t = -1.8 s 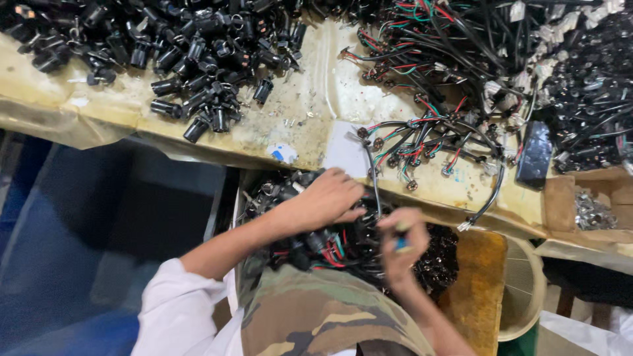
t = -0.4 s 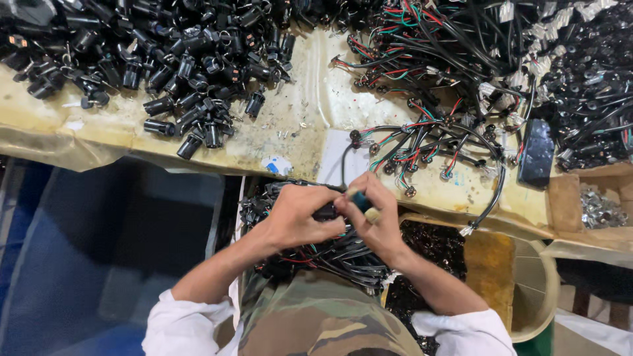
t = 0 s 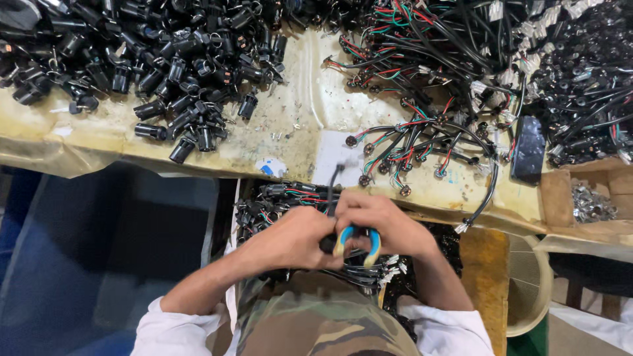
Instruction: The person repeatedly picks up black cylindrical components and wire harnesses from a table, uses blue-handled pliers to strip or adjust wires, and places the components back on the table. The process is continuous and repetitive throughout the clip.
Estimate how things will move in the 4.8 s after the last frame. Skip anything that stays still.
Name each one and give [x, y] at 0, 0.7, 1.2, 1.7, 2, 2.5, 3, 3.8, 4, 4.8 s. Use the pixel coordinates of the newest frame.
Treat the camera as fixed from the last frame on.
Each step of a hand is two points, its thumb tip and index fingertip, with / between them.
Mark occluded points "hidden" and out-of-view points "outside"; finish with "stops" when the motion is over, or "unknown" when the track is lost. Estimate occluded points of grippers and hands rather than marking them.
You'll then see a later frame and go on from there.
blue-handled pliers: [357, 238] [391, 216] [363, 215] [426, 221] [427, 231] [353, 158] [338, 159] [429, 184] [373, 210] [427, 257]
black cylindrical key switch: [329, 242] [320, 207] [334, 233] [352, 250] [347, 246] hidden hidden hidden hidden hidden
black cylindrical key switch: [247, 107] [247, 107] [247, 107] [247, 107] [247, 107] [247, 107] [273, 107] [314, 177] [332, 219] [344, 253]
black wire harness: [331, 193] [379, 162] [339, 167] [343, 192] [343, 188] hidden hidden hidden hidden hidden
black wire harness: [399, 129] [399, 129] [399, 129] [399, 129] [399, 129] [399, 129] [387, 135] [386, 140] [325, 158] [350, 188]
left hand: [337, 258]/[332, 241] [322, 200]/[329, 210] [344, 244]/[343, 233] [359, 263]/[350, 243] [364, 260]/[353, 242] [297, 218]/[304, 190] [276, 109]/[274, 96] [329, 190]/[335, 176] [347, 240]/[351, 222] [367, 263]/[352, 246]
right hand: [348, 246]/[346, 230] [363, 214]/[372, 205] [343, 235]/[345, 218] [465, 235]/[411, 237] [436, 241]/[401, 243] [352, 168]/[349, 152] [335, 172]/[344, 153] [366, 185]/[384, 172] [352, 232]/[358, 212] [440, 274]/[399, 257]

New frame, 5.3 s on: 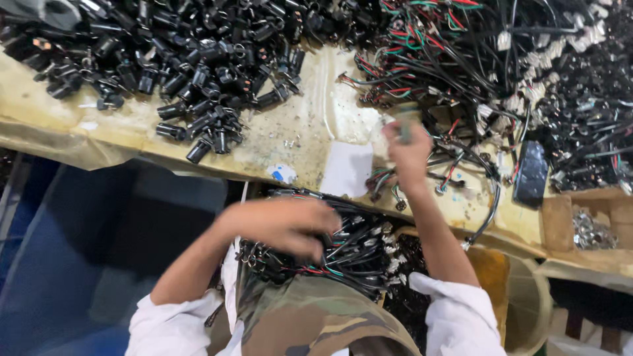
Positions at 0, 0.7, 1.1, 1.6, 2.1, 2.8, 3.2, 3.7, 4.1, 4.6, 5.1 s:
blue-handled pliers: [405, 127] [337, 164] [377, 176] [378, 221] [441, 243] [363, 196] [336, 174] [348, 182] [499, 168] [372, 200] [433, 217]
black cylindrical key switch: [268, 98] [312, 153] [312, 187] [343, 227] [352, 259] hidden hidden hidden hidden hidden hidden
black cylindrical key switch: [222, 141] [222, 141] [222, 141] [222, 141] [222, 141] [222, 141] [220, 128] [298, 157] [319, 191] [335, 213] [357, 243]
black wire harness: hidden [391, 137] [384, 134] [374, 168] [371, 192] hidden hidden hidden hidden hidden hidden
black wire harness: hidden hidden hidden hidden hidden hidden [389, 152] [399, 158] [415, 146] [335, 160] [356, 187]
left hand: [310, 245]/[331, 220] [319, 163]/[312, 145] [340, 198]/[326, 189] [354, 249]/[357, 235] [360, 265]/[353, 251] [305, 257]/[324, 227] [232, 135]/[217, 121] [313, 163]/[295, 145] [346, 200]/[332, 186] [347, 226]/[340, 212] [366, 256]/[354, 243]
right hand: [392, 129]/[397, 124] [345, 175]/[342, 160] [351, 178]/[362, 170] [360, 238]/[367, 218] [446, 248]/[411, 246] [359, 196]/[359, 178] [337, 180]/[342, 167] [342, 189]/[352, 178] [448, 161]/[445, 164] [337, 209]/[348, 201] [457, 231]/[413, 236]

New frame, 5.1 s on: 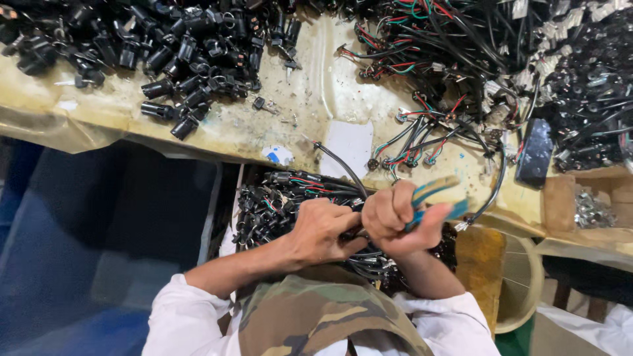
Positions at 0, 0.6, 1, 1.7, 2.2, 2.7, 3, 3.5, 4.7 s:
blue-handled pliers: [430, 204] [426, 101] [342, 154] [342, 161] [343, 173] [369, 207] [441, 202] [448, 164] [377, 130]
black cylindrical key switch: [184, 127] [184, 127] [194, 122] [327, 169] [316, 181] [334, 217] [334, 211] [323, 211] [274, 252]
black wire harness: hidden hidden [402, 142] [395, 143] [390, 144] [373, 151] [369, 164] [359, 180] [331, 254]
left hand: [361, 242]/[349, 230] [300, 209]/[306, 184] [206, 129]/[190, 113] [329, 173]/[329, 146] [327, 192]/[337, 175] [341, 227]/[342, 211] [350, 214]/[348, 200] [344, 211]/[346, 193] [284, 255]/[313, 245]
right hand: [455, 218]/[410, 223] [422, 105]/[424, 101] [351, 161]/[349, 147] [344, 172]/[345, 153] [349, 176]/[346, 161] [348, 214]/[344, 206] [425, 209]/[399, 199] [459, 172]/[425, 173] [365, 141]/[379, 133]

